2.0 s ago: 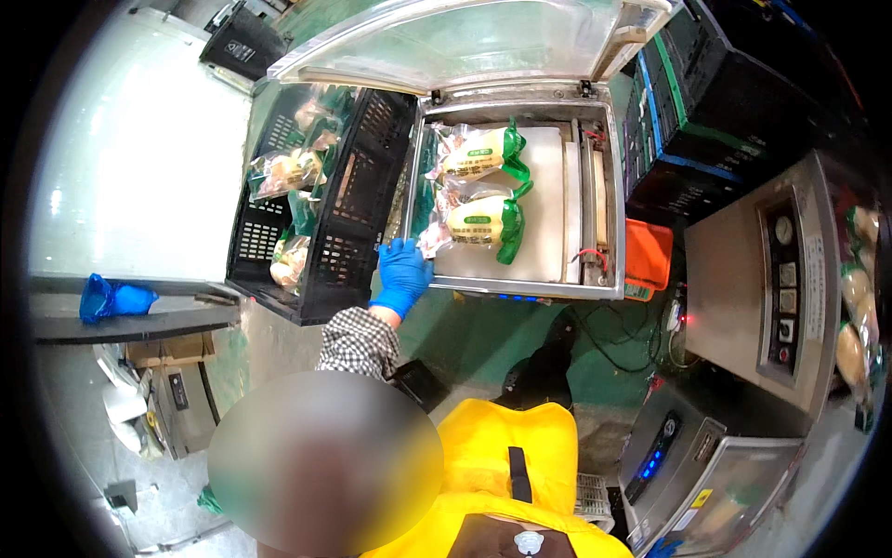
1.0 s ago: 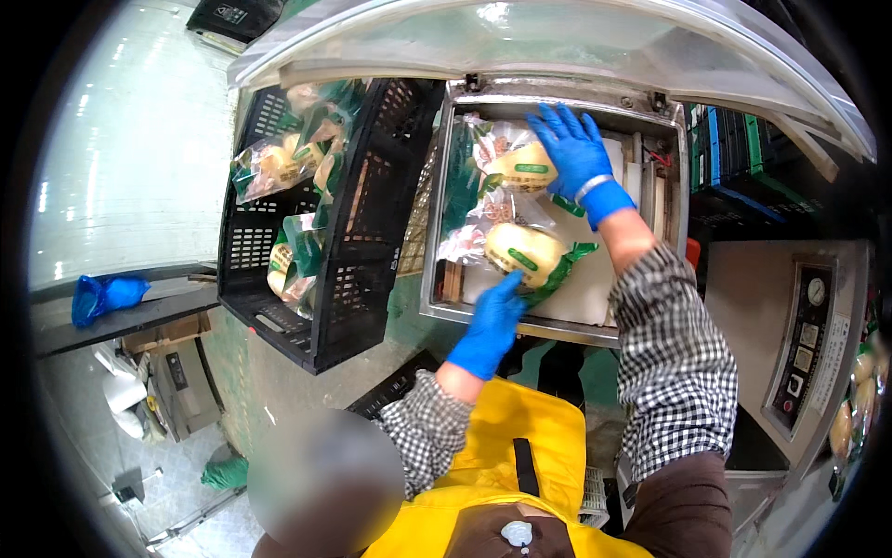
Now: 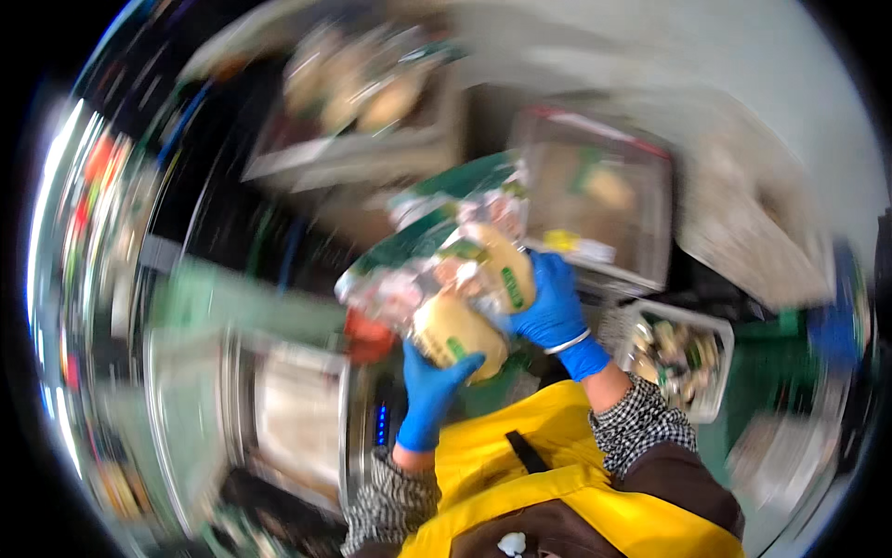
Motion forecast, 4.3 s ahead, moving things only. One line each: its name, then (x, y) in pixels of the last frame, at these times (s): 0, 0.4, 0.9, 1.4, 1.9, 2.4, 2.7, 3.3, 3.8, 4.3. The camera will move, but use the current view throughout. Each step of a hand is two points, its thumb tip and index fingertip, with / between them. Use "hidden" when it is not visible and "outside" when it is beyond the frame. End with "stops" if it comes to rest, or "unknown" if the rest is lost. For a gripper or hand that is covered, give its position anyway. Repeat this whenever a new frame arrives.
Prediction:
green and clear bag of lotus root: (495, 258) (805, 213) (766, 201) (744, 183) (744, 183) (744, 183) (744, 183) hidden hidden hidden
green and clear bag of lotus root: (443, 321) (703, 207) (698, 181) (693, 146) (787, 162) (746, 223) (734, 240) hidden hidden hidden
left hand: (479, 364)/(436, 331) (708, 208)/(695, 198) (707, 169)/(691, 176) (711, 134)/(689, 137) (749, 160)/(740, 120) (723, 156)/(720, 120) (725, 160)/(722, 124) (606, 222)/(579, 193) outside outside
right hand: (499, 317)/(518, 259) (799, 223)/(797, 217) (777, 189)/(768, 188) (761, 122)/(736, 121) (782, 173)/(793, 159) (752, 225)/(752, 224) (735, 248)/(738, 243) (702, 178)/(702, 168) (473, 285)/(469, 279) (264, 520)/(248, 514)

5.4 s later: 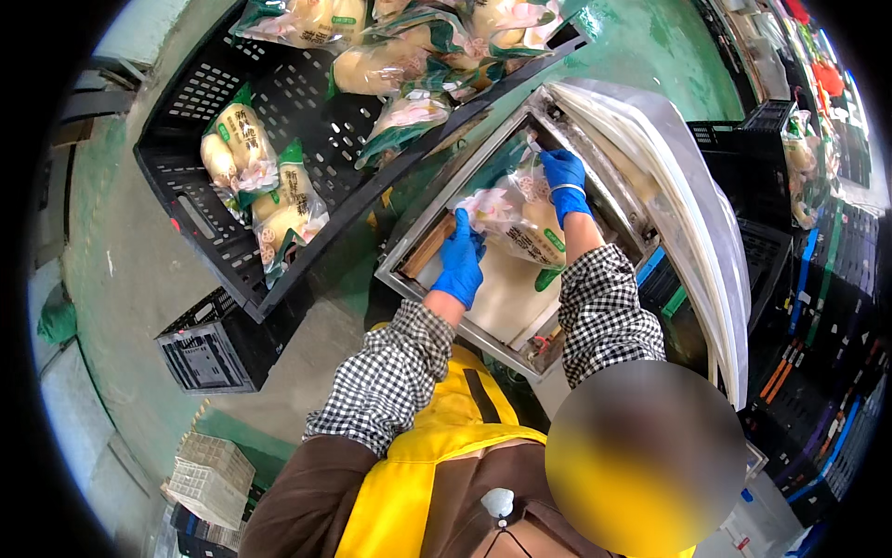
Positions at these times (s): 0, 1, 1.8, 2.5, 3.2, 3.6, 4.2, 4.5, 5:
green and clear bag of lotus root: (404, 123) (404, 123) (348, 102) (456, 408) (544, 365) (485, 282) (473, 274) (469, 276) (463, 271)
left hand: (464, 215)/(474, 218) (377, 203)/(364, 172) (329, 113)/(332, 102) (380, 359)/(348, 358) (504, 363)/(498, 357) (424, 280)/(426, 277) (419, 277)/(416, 277) (439, 291)/(421, 270) (452, 291)/(418, 256)
right hand: (545, 152)/(548, 153) (533, 138)/(542, 143) (402, 104)/(404, 91) (617, 356)/(624, 333) (590, 303)/(581, 299) (511, 224)/(512, 223) (489, 211)/(491, 206) (488, 210)/(492, 200) (480, 197)/(479, 183)

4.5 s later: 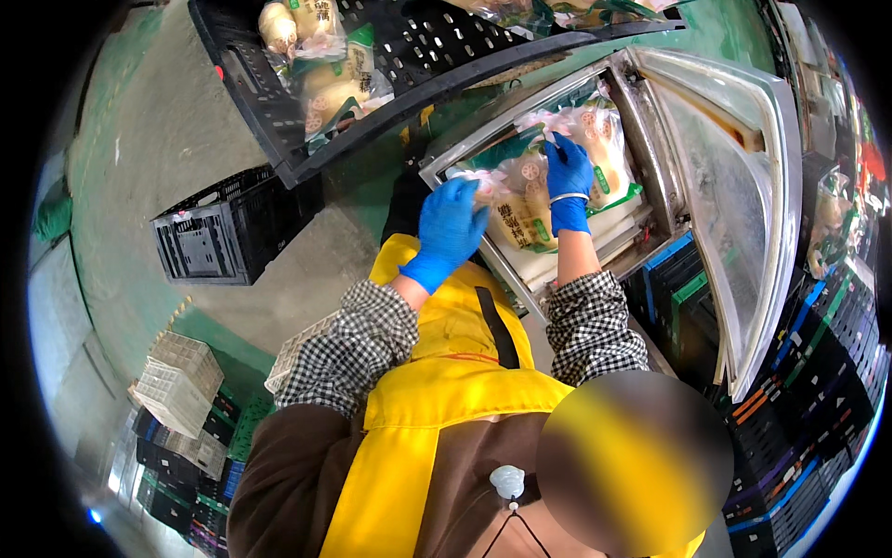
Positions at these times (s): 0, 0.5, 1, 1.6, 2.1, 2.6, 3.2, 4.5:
green and clear bag of lotus root: (599, 153) (599, 153) (599, 153) (605, 145) (587, 157) (595, 163) (564, 153) (564, 153)
green and clear bag of lotus root: (519, 199) (514, 193) (521, 194) (529, 194) (537, 192) (536, 203) (534, 194) (537, 190)
left hand: (483, 206)/(472, 180) (495, 212)/(471, 166) (502, 207)/(475, 170) (507, 206)/(480, 167) (539, 197)/(512, 155) (575, 171)/(549, 123) (517, 199)/(481, 163) (503, 189)/(474, 160)
right hand: (548, 146)/(554, 138) (546, 130)/(549, 117) (536, 145)/(538, 117) (535, 145)/(541, 111) (588, 100)/(589, 89) (590, 105)/(593, 85) (542, 139)/(533, 118) (556, 157)/(560, 143)

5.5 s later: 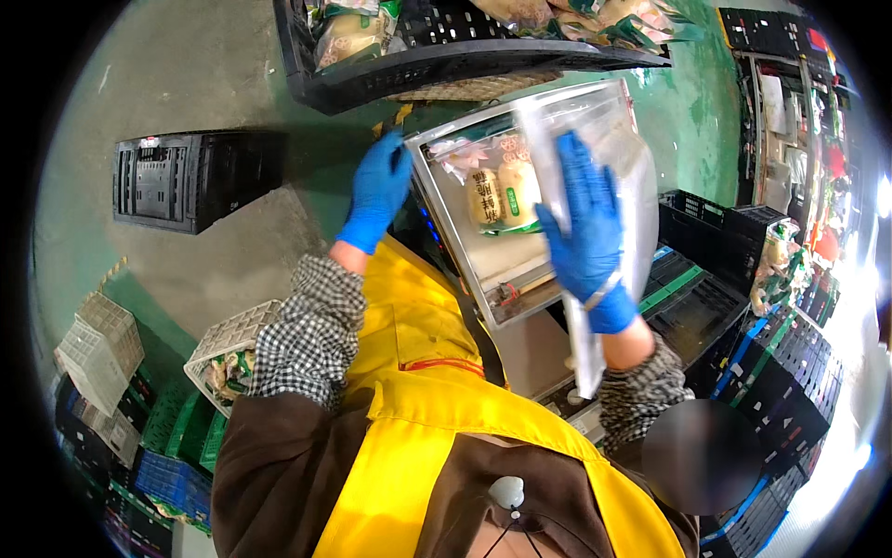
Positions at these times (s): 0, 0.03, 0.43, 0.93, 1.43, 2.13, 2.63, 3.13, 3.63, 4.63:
clear vacuum sealer lid: (592, 216) (581, 216) (577, 185) (558, 195) (566, 196) (553, 195) stops
left hand: (410, 153)/(399, 134) (395, 147)/(384, 133) (457, 96)/(447, 81) (455, 114)/(428, 126) (461, 107)/(434, 124) (456, 112)/(429, 126) stops
right hand: (538, 202)/(562, 141) (518, 203)/(540, 144) (423, 190)/(426, 157) (421, 204)/(417, 167) (454, 202)/(460, 195) (549, 225)/(511, 221) stops

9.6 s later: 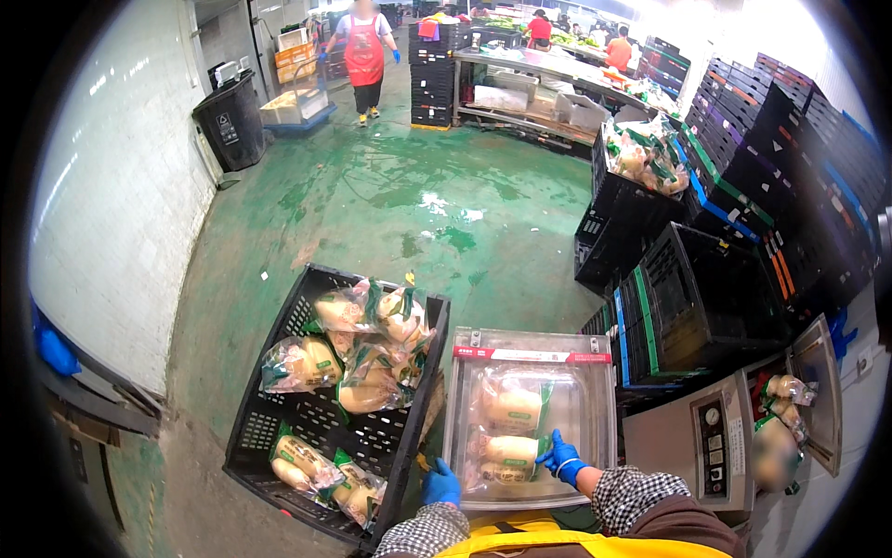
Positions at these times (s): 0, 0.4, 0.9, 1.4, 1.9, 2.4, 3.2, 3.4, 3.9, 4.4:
green and clear bag of lotus root: (374, 381) (374, 381) (374, 381) (374, 381) (379, 376) (356, 364) outside outside outside outside
clear vacuum sealer lid: (531, 416) (532, 415) (531, 416) (530, 415) (525, 417) (524, 417) (614, 459) stops
left hand: (440, 461)/(440, 478) (440, 462)/(441, 479) (439, 462)/(442, 480) (459, 462)/(450, 452) (364, 372)/(354, 369) (336, 355)/(330, 355) outside outside outside (738, 555)/outside
right hand: (555, 430)/(539, 457) (557, 429)/(538, 459) (559, 428)/(541, 459) (562, 423)/(544, 454) (560, 426)/(542, 459) (555, 424)/(537, 455) outside unknown

